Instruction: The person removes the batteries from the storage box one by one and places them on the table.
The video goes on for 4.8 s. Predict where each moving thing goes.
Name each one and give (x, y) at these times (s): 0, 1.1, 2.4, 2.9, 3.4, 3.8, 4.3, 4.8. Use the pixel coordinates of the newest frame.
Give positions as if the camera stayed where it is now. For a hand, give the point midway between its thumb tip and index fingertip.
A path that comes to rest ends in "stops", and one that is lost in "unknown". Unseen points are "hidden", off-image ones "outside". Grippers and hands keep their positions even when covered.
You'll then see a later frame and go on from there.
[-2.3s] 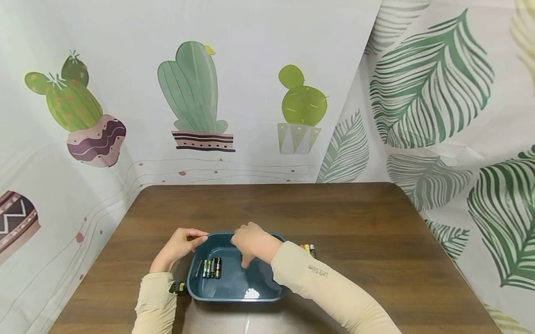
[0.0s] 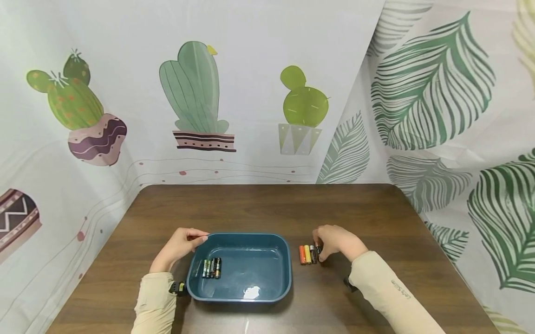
right hand: (321, 255) (321, 257) (261, 231) (233, 245) (218, 264) (217, 269) stops

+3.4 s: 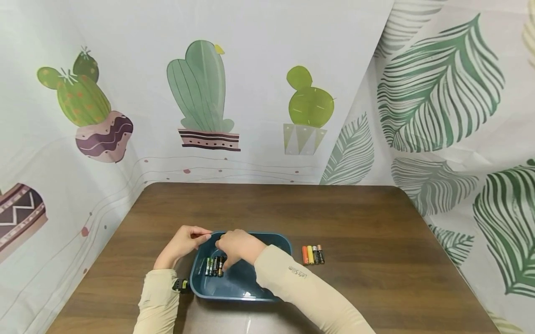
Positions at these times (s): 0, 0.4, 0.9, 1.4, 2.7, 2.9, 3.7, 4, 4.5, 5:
black and gold battery: (221, 266) (221, 266) (220, 267) hidden (234, 260) (240, 256) (263, 243) (272, 237) (291, 233) (313, 235)
right hand: (221, 262) (220, 267) (219, 268) (220, 267) (233, 260) (237, 256) (260, 241) (271, 239) (291, 235) (313, 240)

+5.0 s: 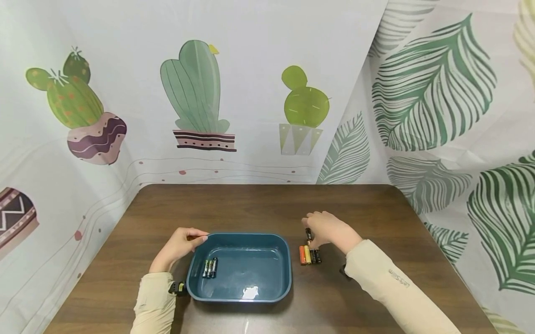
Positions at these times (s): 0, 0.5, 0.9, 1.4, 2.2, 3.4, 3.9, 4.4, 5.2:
black and gold battery: (309, 235) (321, 244) (323, 252) (323, 252) (323, 254) hidden (323, 254) stops
right hand: (310, 240) (323, 250) (326, 257) (325, 258) (325, 256) (258, 234) (230, 249) (216, 263) (210, 270)

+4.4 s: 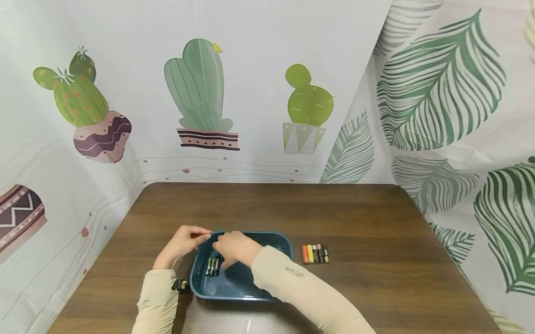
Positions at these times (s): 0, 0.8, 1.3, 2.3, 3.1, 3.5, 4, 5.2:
black and silver battery: (217, 266) (216, 267) (217, 266) (227, 258) (253, 241) (273, 234) (301, 234) (330, 252)
right hand: (219, 261) (213, 268) (214, 268) (223, 259) (251, 244) (274, 238) (302, 237) (330, 256)

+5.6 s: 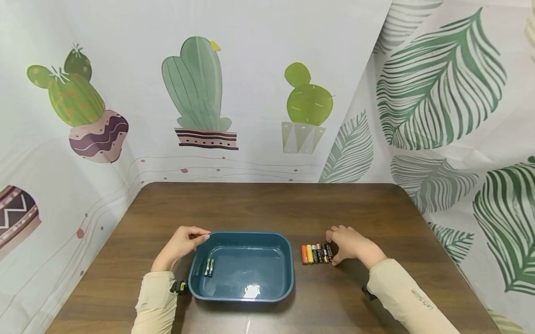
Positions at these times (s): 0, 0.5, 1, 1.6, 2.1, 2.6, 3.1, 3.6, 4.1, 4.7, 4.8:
green and silver battery: (211, 267) (211, 267) (211, 267) (211, 267) (211, 267) (211, 267) (212, 267) (221, 265) (233, 257) (248, 246) (251, 245)
right hand: (332, 256) (330, 249) (289, 237) (236, 251) (215, 267) (208, 269) (210, 268) (217, 267) (228, 261) (243, 248) (247, 246)

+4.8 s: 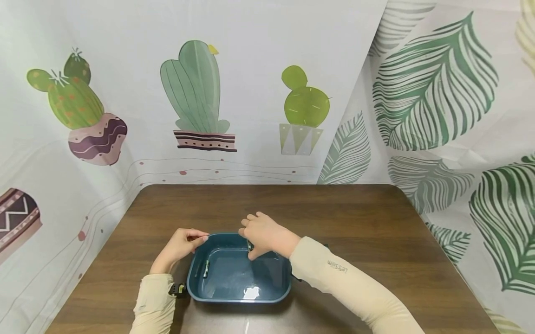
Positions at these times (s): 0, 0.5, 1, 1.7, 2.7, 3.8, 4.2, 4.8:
green and silver battery: (250, 246) (267, 243) (293, 235) (325, 245) (332, 252) stops
right hand: (245, 247) (264, 245) (291, 238) (327, 245) (333, 256) (321, 238) (292, 231) (245, 242)

